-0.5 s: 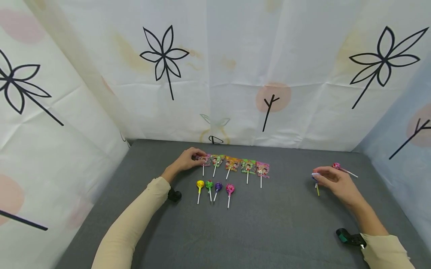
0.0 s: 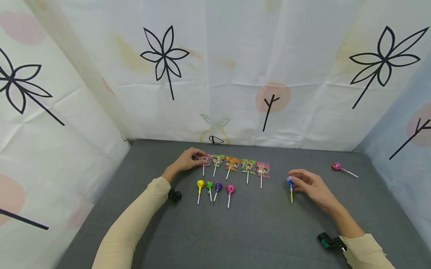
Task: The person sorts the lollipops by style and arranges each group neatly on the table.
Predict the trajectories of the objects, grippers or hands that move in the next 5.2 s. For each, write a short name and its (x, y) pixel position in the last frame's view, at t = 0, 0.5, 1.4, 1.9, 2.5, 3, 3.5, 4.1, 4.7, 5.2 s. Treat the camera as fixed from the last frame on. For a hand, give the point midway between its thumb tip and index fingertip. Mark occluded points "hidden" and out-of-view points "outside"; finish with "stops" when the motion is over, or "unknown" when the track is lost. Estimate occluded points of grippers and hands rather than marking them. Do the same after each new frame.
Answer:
blue lollipop with yellow stick: (290, 183) (273, 186) (246, 193) (241, 194) stops
right hand: (291, 178) (272, 185) (245, 191) (240, 192) (241, 191) (273, 179) (314, 176) (335, 173) (346, 167) (337, 165)

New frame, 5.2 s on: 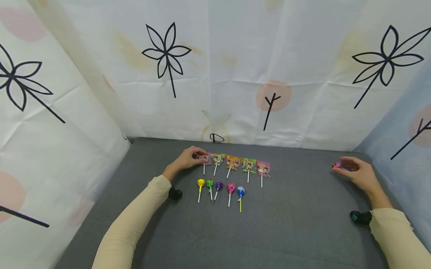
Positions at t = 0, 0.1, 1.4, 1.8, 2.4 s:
pink round lollipop with white stick: (339, 166) (339, 166) (331, 170) (314, 175) (284, 183)
right hand: (338, 165) (337, 166) (330, 172) (314, 174) (282, 179)

